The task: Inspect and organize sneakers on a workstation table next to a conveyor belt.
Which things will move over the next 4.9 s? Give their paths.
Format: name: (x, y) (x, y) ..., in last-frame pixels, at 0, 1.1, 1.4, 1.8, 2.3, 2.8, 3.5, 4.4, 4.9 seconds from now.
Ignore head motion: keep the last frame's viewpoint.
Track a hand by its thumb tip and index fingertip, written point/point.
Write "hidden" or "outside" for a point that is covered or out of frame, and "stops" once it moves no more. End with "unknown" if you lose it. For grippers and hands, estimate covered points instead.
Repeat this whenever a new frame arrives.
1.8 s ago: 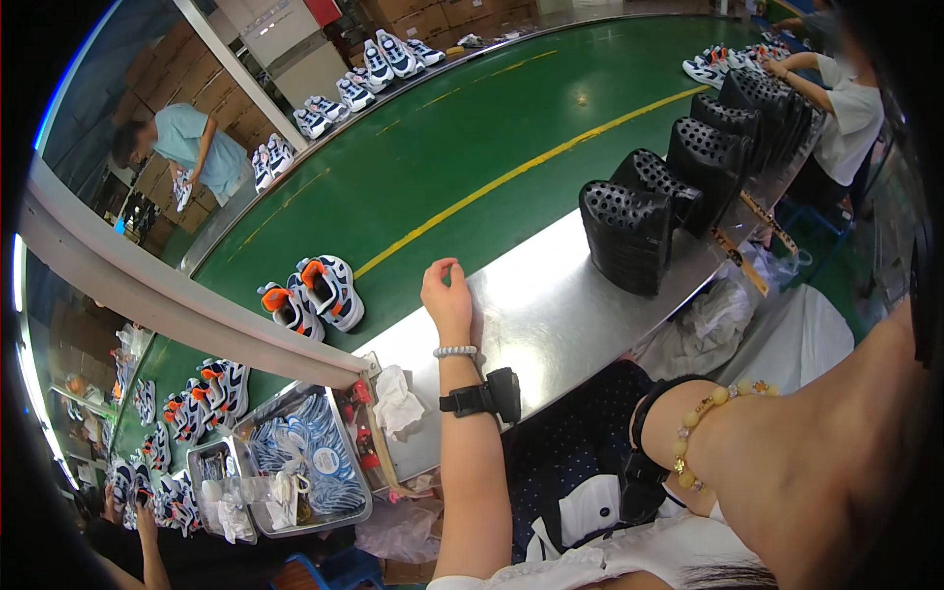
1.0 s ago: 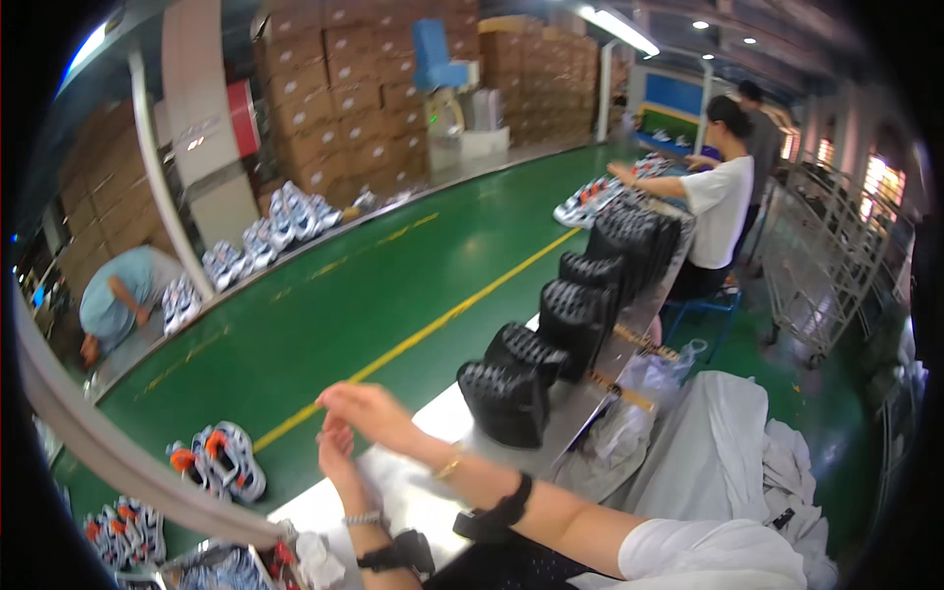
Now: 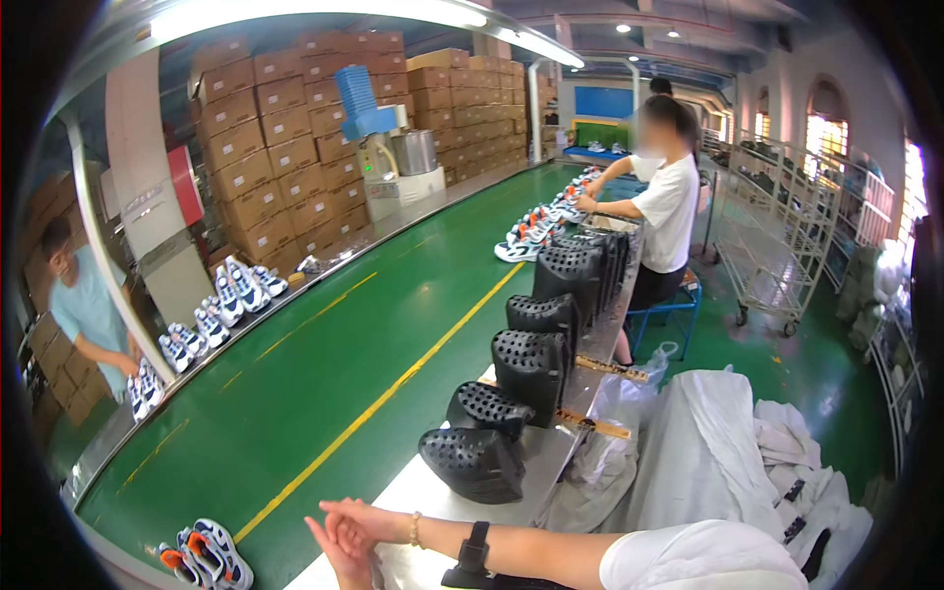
left hand: (304, 519)/(336, 499) (339, 516)/(340, 507) (342, 519)/(342, 520) (340, 517)/(330, 517) (346, 513)/(355, 512) (348, 516)/(359, 517) (328, 516)/(306, 501) (345, 513)/(326, 497) (343, 514)/(333, 499)
right hand: (321, 503)/(336, 539) (322, 496)/(311, 519) (315, 511)/(311, 529) (317, 511)/(312, 524) (327, 489)/(310, 511) (320, 502)/(306, 512) (319, 498)/(312, 496) (320, 506)/(311, 495) (320, 509)/(313, 511)

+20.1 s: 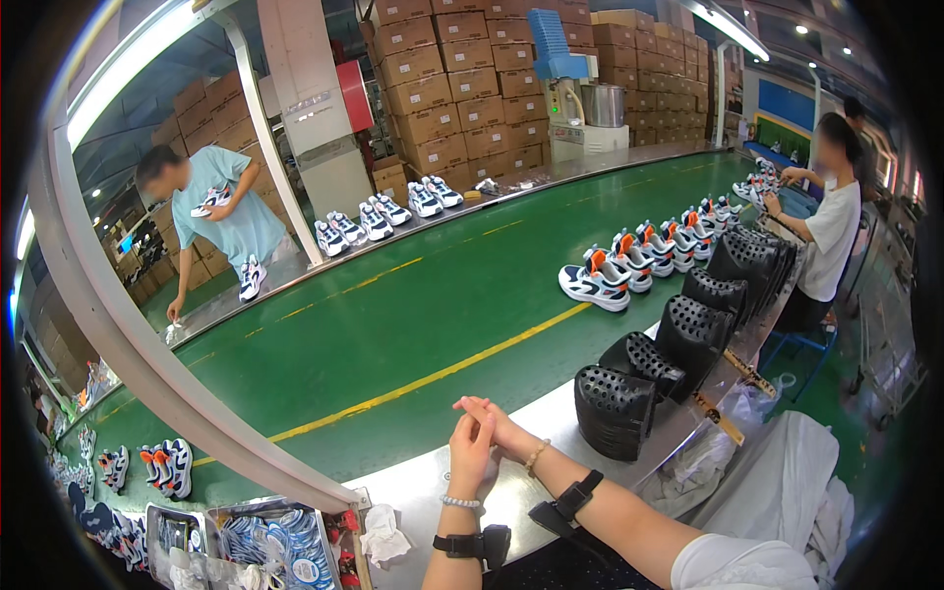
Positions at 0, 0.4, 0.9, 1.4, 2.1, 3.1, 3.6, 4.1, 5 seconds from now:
right hand: (463, 399)/(454, 412) (466, 397)/(459, 410) (469, 397)/(460, 410) (470, 395)/(460, 408) (474, 394)/(464, 407) (475, 395)/(466, 408) (475, 395)/(465, 409) (476, 395)/(467, 409) (478, 390)/(467, 393)

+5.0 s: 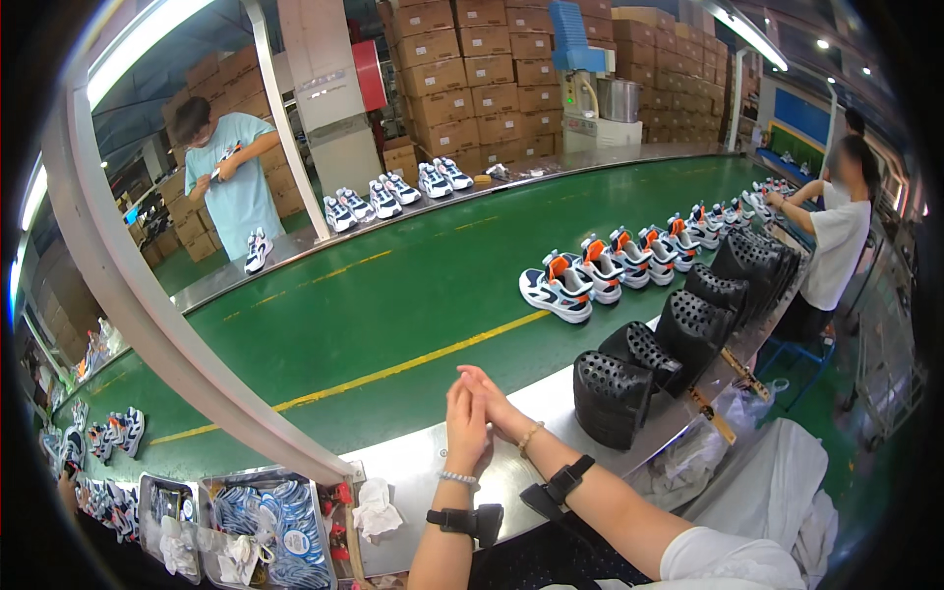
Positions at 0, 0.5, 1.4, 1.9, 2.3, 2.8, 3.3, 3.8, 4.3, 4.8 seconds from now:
white and navy sneaker with orange lining: (556, 295) (556, 295) (570, 292) (559, 285) (536, 303) (493, 345) (481, 349) (476, 359) stops
white and navy sneaker with orange lining: (587, 277) (587, 277) (587, 277) (583, 278) (547, 305) (499, 340) stops
left hand: (475, 391)/(470, 376) (452, 392)/(452, 384) (566, 295)/(550, 262) (583, 286)/(583, 260) (565, 306)/(544, 308) (481, 332)/(480, 329) (485, 339)/(479, 336) (474, 355)/(466, 343) (479, 353)/(473, 344) (471, 382)/(459, 354)
right hand: (467, 372)/(457, 374) (533, 459)/(523, 461) (547, 472)/(539, 469) (544, 477)/(539, 478) (537, 486)/(530, 480) (547, 465)/(536, 467) (543, 465)/(535, 465) (539, 458)/(530, 460) (636, 396)/(642, 382) (617, 391)/(644, 370)

